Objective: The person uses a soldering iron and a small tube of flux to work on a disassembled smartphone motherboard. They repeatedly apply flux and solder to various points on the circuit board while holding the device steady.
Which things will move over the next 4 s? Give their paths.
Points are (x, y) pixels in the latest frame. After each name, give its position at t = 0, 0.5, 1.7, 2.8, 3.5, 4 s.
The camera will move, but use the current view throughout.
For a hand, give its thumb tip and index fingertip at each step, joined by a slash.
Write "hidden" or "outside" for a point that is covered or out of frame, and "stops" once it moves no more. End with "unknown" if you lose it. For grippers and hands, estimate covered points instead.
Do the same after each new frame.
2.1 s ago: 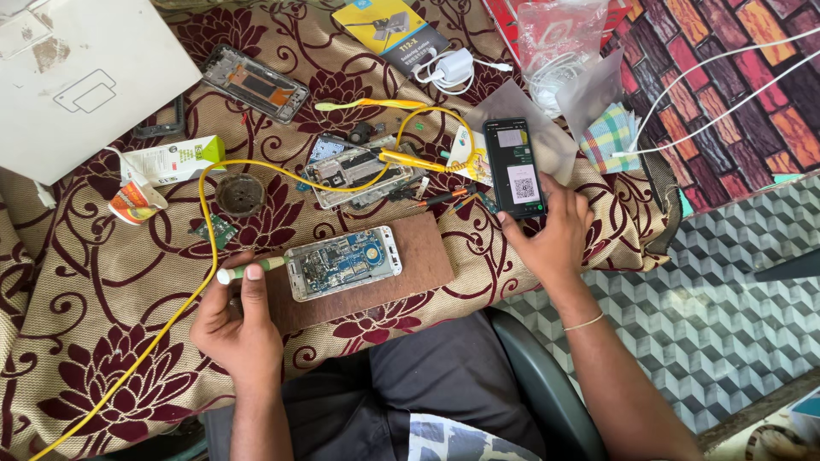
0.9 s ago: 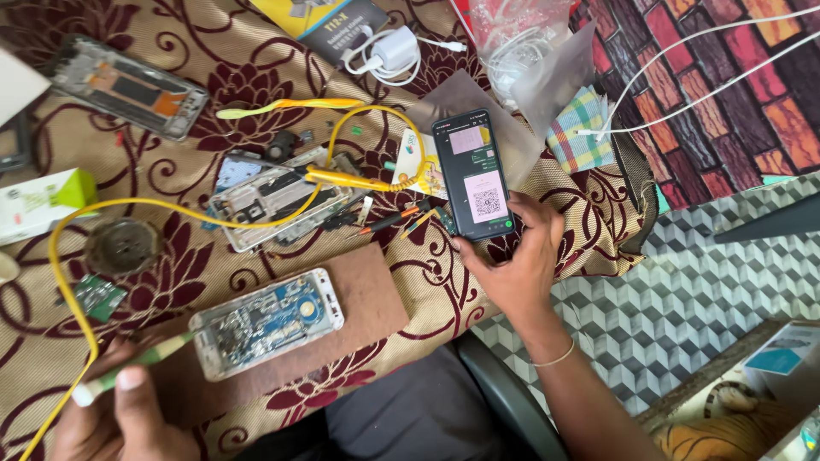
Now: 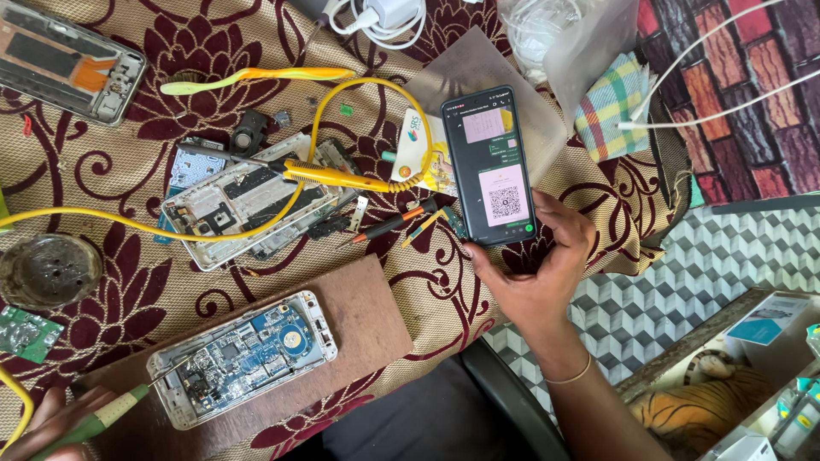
green screwdriver with white cap: (102, 417) (96, 420) outside outside outside outside
yellow soldering iron: (320, 174) (320, 174) (325, 199) (352, 162) (356, 160) (413, 242)
left hand: (28, 378)/(32, 375) (77, 384)/(75, 374) outside outside/(38, 460) outside outside/(61, 459)
right hand: (467, 242)/(545, 212) (467, 240)/(542, 206) (354, 228)/(383, 229) (387, 168)/(381, 165) (373, 158)/(364, 162) (437, 216)/(419, 232)

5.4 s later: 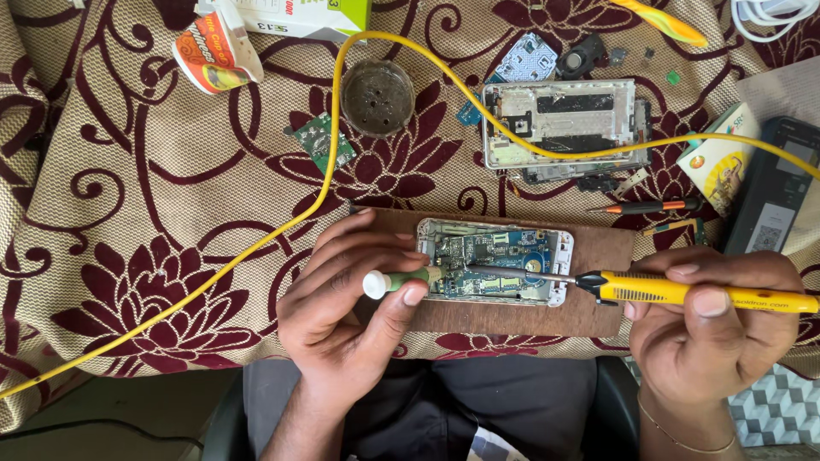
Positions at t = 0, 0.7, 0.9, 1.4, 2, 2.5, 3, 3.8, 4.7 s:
green screwdriver with white cap: (407, 279) (411, 287) (417, 295) (423, 304) (428, 306) (430, 307) (440, 317) (441, 317) (418, 312)
yellow soldering iron: (653, 289) (640, 327) (645, 333) (649, 332) (644, 325) (645, 329) (641, 330) (639, 334) (627, 338)
left hand: (425, 283)/(411, 263) (430, 288)/(418, 274) (433, 294)/(422, 279) (438, 306)/(430, 294) (445, 311)/(436, 297) (447, 313)/(435, 298) (454, 322)/(446, 308) (458, 324)/(448, 307) (436, 315)/(428, 301)
right hand: (716, 294)/(706, 282) (687, 347)/(700, 318) (684, 352)/(689, 320) (684, 347)/(687, 315) (679, 339)/(684, 312) (684, 341)/(690, 311) (678, 337)/(680, 316) (675, 346)/(678, 318) (668, 353)/(666, 322)

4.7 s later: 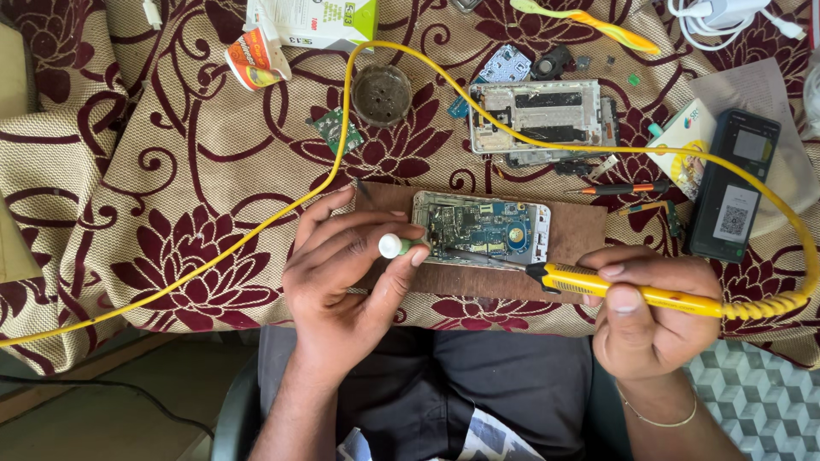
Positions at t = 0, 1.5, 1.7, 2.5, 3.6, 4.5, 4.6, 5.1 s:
yellow soldering iron: (597, 284) (596, 266) (591, 265) (588, 223) (571, 171) (588, 156) (583, 155) (574, 158)
right hand: (629, 291)/(633, 271) (623, 266)/(628, 256) (614, 267)/(621, 256) (621, 215)/(618, 211) (601, 145)/(599, 152) (632, 128)/(632, 137) (624, 125)/(623, 136) (612, 128)/(611, 137)

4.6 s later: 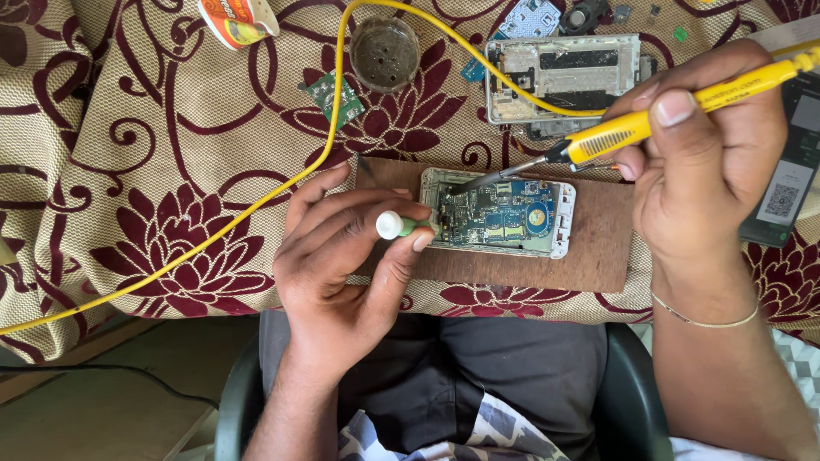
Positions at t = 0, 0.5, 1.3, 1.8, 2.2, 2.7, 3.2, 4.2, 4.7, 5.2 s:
green screwdriver with white cap: (409, 227) (407, 226) (412, 229) (413, 229) (410, 230) (394, 223) (398, 223) (381, 209) stops
yellow soldering iron: (621, 132) (610, 136) (607, 140) (614, 145) (617, 144) (616, 145) (618, 151) (629, 182) (634, 179) (634, 178)
left hand: (426, 230)/(418, 223) (425, 229)/(417, 222) (429, 233)/(421, 224) (429, 234)/(422, 224) (426, 233)/(424, 224) (409, 222)/(400, 217) (415, 227)/(405, 221) (389, 213)/(379, 206) stops
right hand: (679, 96)/(673, 109) (663, 100)/(658, 110) (664, 105)/(660, 113) (666, 115)/(661, 121) (669, 113)/(664, 120) (665, 115)/(661, 123) (664, 127)/(662, 131) (669, 169)/(672, 164) (674, 166)/(679, 162) (674, 164)/(681, 160)

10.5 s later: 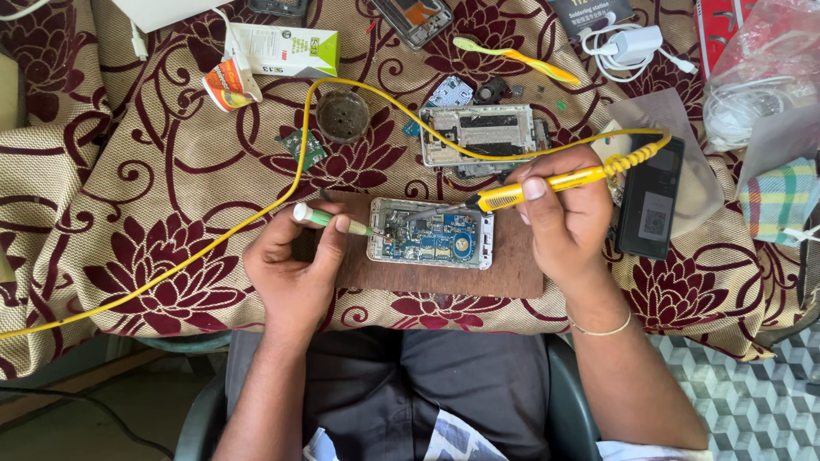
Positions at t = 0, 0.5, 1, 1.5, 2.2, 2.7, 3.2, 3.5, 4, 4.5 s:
green screwdriver with white cap: (334, 222) (337, 223) (330, 223) (318, 225) (337, 232) (330, 239) stops
yellow soldering iron: (514, 193) (514, 196) (518, 194) (521, 189) (530, 202) (527, 203) (521, 203) (521, 201) (529, 195) (556, 204)
left hand: (343, 221)/(336, 215) (342, 222)/(336, 215) (338, 219)/(331, 208) (329, 217)/(327, 216) (344, 232)/(324, 213) (342, 224)/(312, 211) (565, 438)/(607, 433) outside/(546, 443) (383, 415)/(380, 391) (399, 414)/(384, 403)
right hand: (531, 185)/(539, 175) (532, 186)/(541, 176) (530, 185)/(531, 178) (512, 189)/(519, 183) (543, 193)/(544, 191) (538, 194)/(538, 193) (531, 194)/(532, 190) (533, 192)/(533, 189) (551, 178)/(555, 180) (583, 185)/(586, 193)

